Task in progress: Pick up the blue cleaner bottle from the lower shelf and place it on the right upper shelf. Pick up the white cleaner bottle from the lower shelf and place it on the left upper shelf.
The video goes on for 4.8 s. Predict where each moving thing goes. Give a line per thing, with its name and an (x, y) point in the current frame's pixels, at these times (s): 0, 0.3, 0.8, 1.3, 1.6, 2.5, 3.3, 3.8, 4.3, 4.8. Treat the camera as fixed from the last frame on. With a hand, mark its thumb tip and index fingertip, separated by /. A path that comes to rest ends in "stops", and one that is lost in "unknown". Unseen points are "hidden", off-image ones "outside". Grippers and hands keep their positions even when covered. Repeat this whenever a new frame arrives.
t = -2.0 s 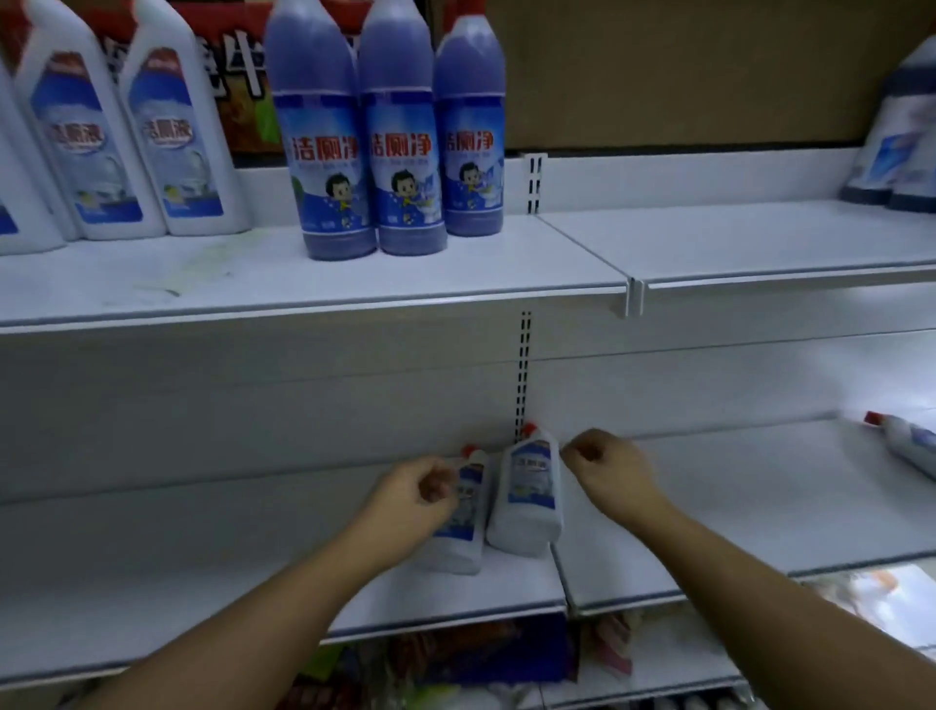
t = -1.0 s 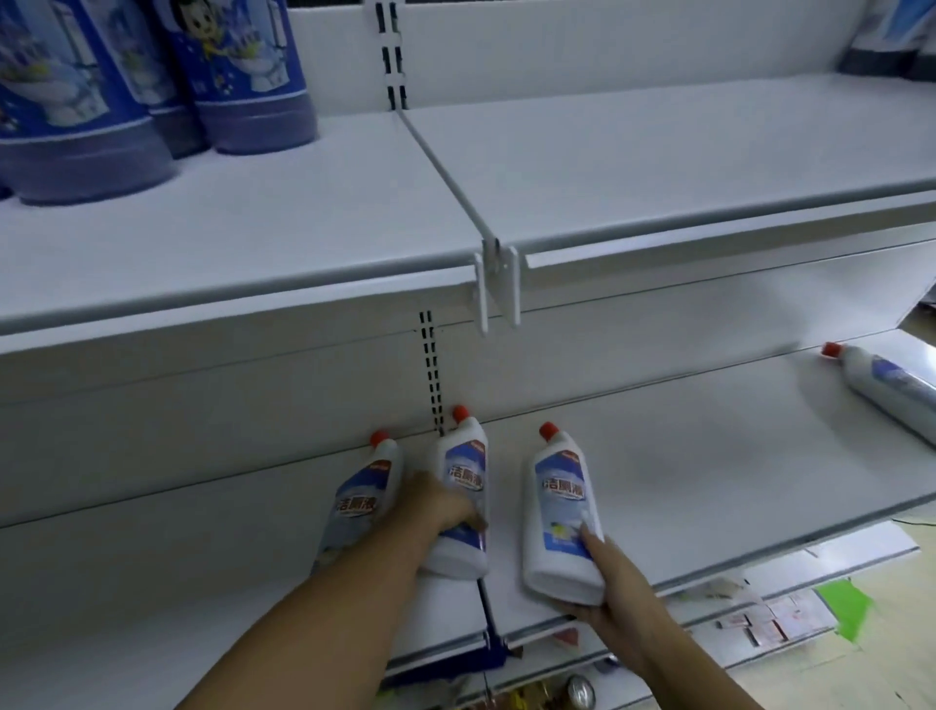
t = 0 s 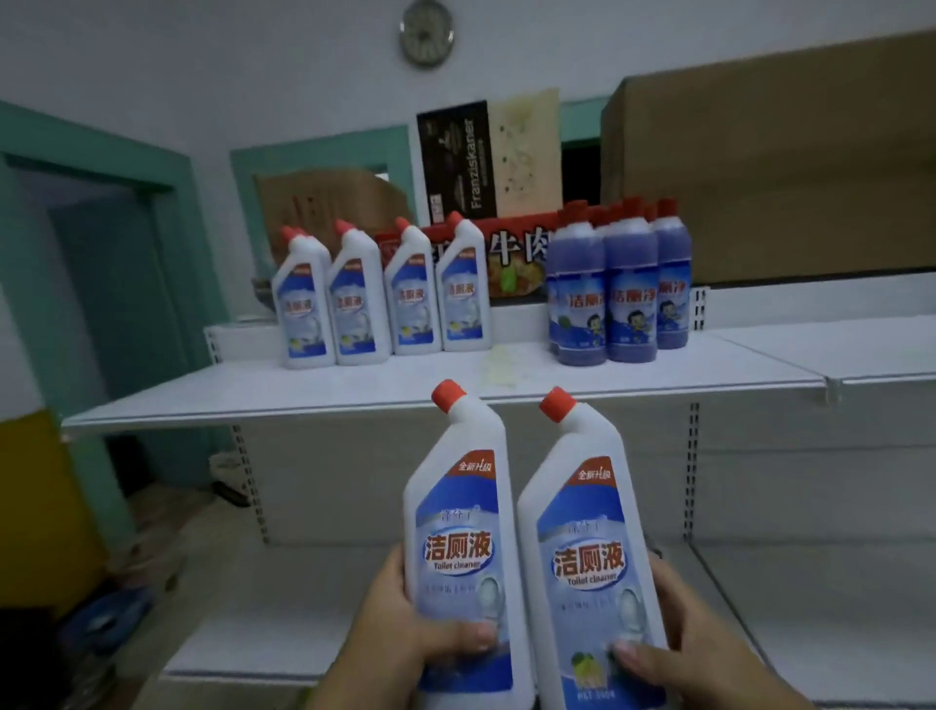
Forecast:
white angled-neck cleaner bottle: (465, 564) (370, 353) (402, 301) (410, 300) (410, 295) (410, 307) stops
white angled-neck cleaner bottle: (592, 571) (499, 331) (461, 279) (463, 295) (461, 292) (463, 305) stops
left hand: (498, 678)/(471, 551) (407, 419)/(383, 361) (421, 324)/(396, 292) (433, 336)/(390, 262) (434, 344)/(414, 273) (426, 324)/(420, 273) outside outside outside outside
right hand: (612, 695)/(581, 559) (499, 394)/(506, 342) (456, 315)/(472, 281) (457, 331)/(470, 299) (457, 328)/(475, 287) (498, 325)/(507, 320) outside outside outside outside

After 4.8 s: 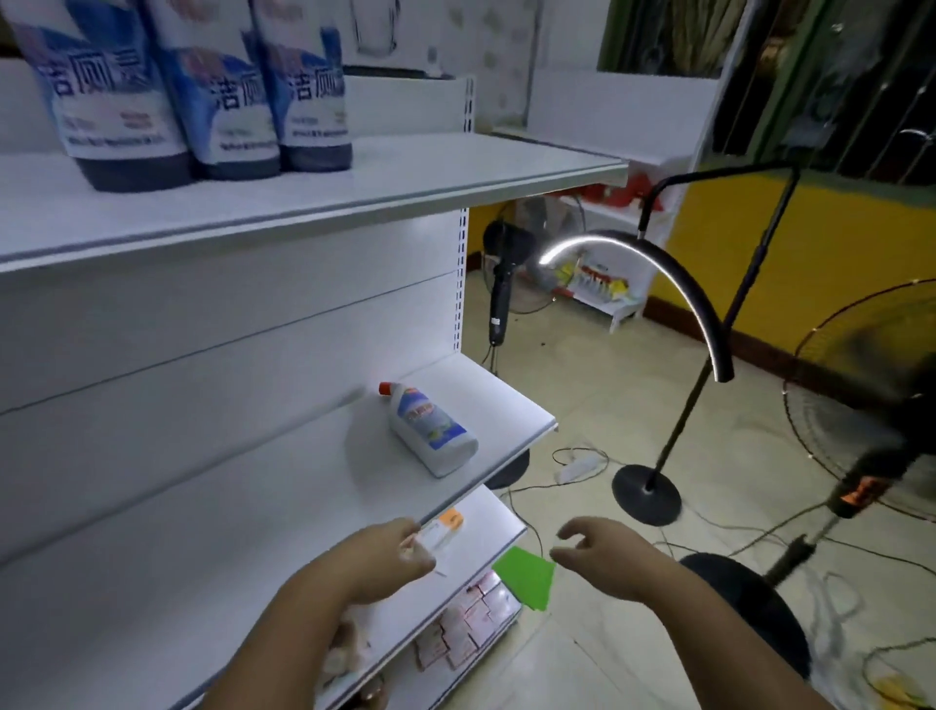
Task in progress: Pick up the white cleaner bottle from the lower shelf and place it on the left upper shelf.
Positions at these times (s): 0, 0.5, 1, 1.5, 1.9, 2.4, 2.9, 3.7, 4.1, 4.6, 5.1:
white angled-neck cleaner bottle: (430, 427) (430, 427) (415, 437) (238, 643) outside outside outside hidden hidden hidden hidden
left hand: (431, 553)/(423, 527) (409, 482)/(387, 460) (347, 514)/(308, 500) outside outside outside outside unknown
right hand: (545, 547)/(554, 532) (456, 429)/(462, 404) (406, 446)/(419, 440) outside/(229, 661) outside outside outside unknown

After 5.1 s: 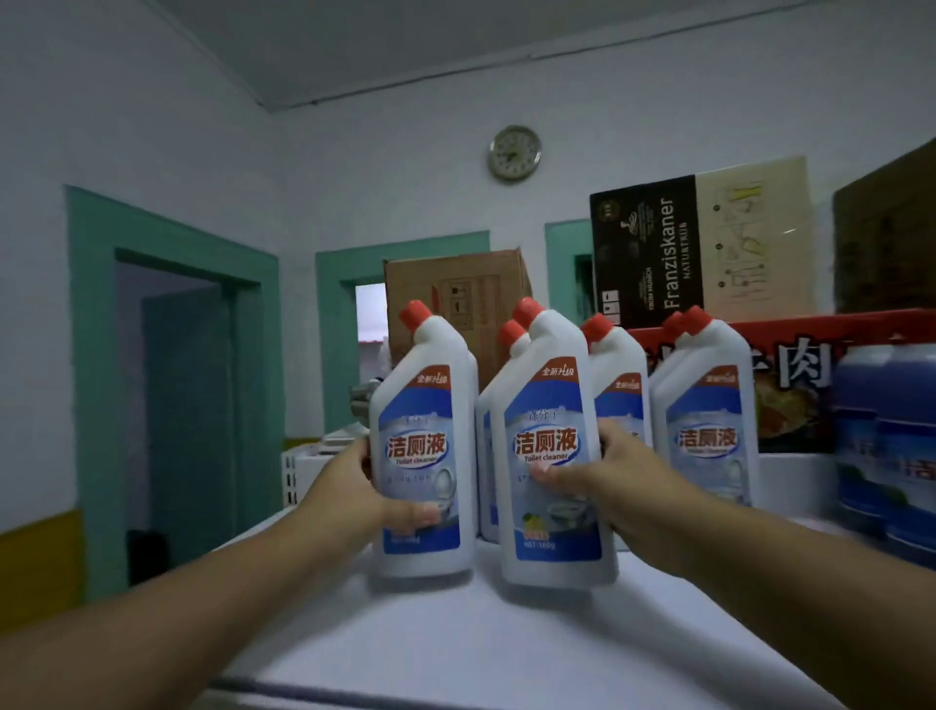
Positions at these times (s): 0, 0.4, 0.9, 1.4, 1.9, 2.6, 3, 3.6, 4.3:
white angled-neck cleaner bottle: (622, 410) (622, 410) (622, 410) (622, 410) (622, 410) (611, 433) stops
white angled-neck cleaner bottle: (424, 447) (431, 456) (434, 454) (432, 447) (442, 454) (442, 454) (442, 454) (442, 454) hidden
white angled-neck cleaner bottle: (548, 451) (528, 453) (531, 451) (533, 449) (517, 454) stops
bunch of purple-blue cleaner bottles with cartoon labels: (892, 447) (892, 447) (892, 447) (892, 447) (892, 447) (892, 447) (892, 447) (892, 447) outside
left hand: (453, 513)/(424, 450) (448, 517)/(419, 445) (446, 532)/(438, 446) (437, 531)/(445, 459) (423, 434)/(350, 336) (621, 512)/(625, 501) (614, 508)/(630, 502) (702, 525)/(677, 507) outside
right hand: (523, 467)/(543, 431) (502, 500)/(523, 460) (508, 518)/(543, 509) (515, 529)/(530, 488) (553, 487)/(598, 520) (683, 528)/(695, 445) (689, 526)/(704, 450) (732, 492)/(784, 528) outside

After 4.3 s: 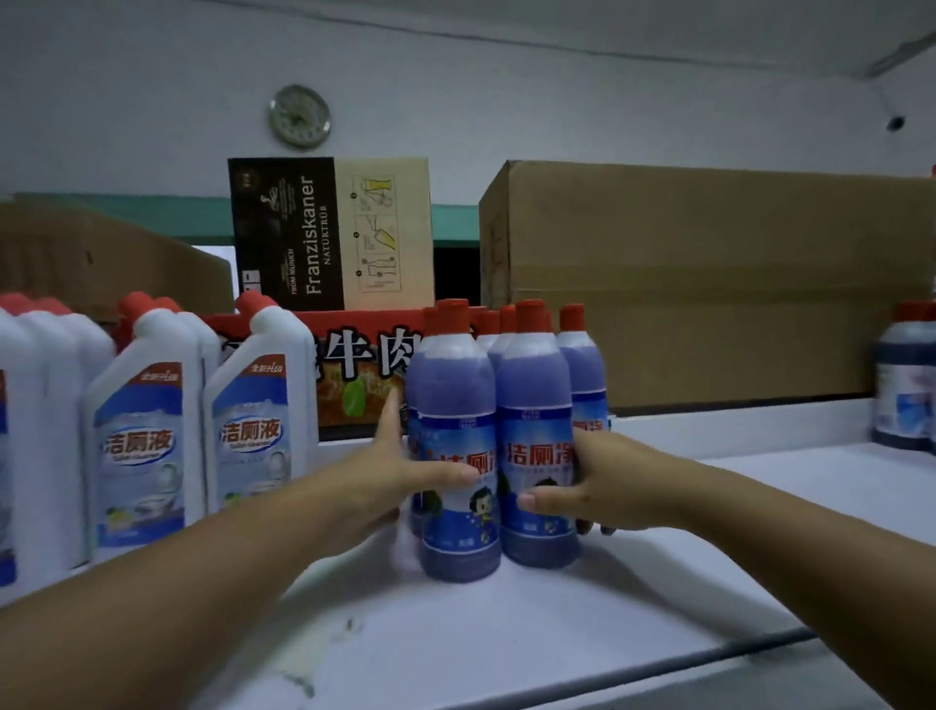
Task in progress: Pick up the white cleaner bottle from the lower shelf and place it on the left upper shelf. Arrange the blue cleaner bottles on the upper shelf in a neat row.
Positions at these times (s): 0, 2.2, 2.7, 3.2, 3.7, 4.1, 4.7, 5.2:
left hand: (488, 485)/(438, 381) (408, 403)/(426, 436) (388, 370)/(395, 382) outside unknown
right hand: (510, 489)/(516, 465) (599, 379)/(552, 421) (610, 381)/(574, 408) outside unknown

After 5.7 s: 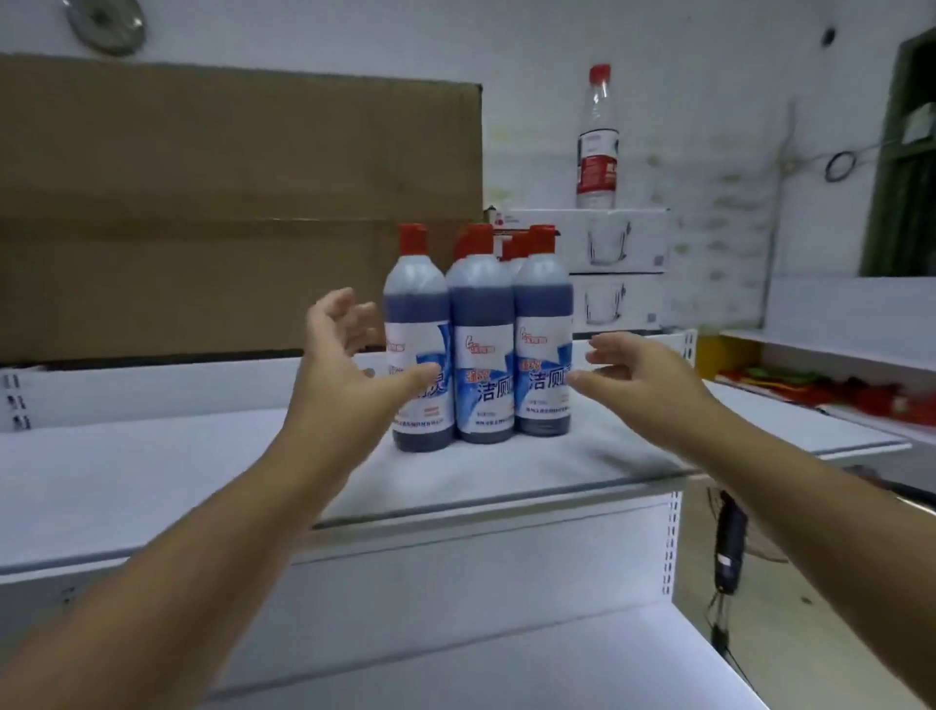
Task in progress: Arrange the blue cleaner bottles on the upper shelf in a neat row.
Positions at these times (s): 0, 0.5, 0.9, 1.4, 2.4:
bunch of dark blue cleaner bottles with white labels: (480, 337) (478, 345) stops
left hand: (438, 360)/(369, 284) (477, 400)/(416, 317) (383, 309)/(355, 312) (404, 341)/(432, 361) (393, 320)/(425, 344)
right hand: (556, 371)/(580, 332) (509, 396)/(511, 342) (587, 304)/(536, 328) (554, 312)/(514, 342) (557, 332)/(534, 351)

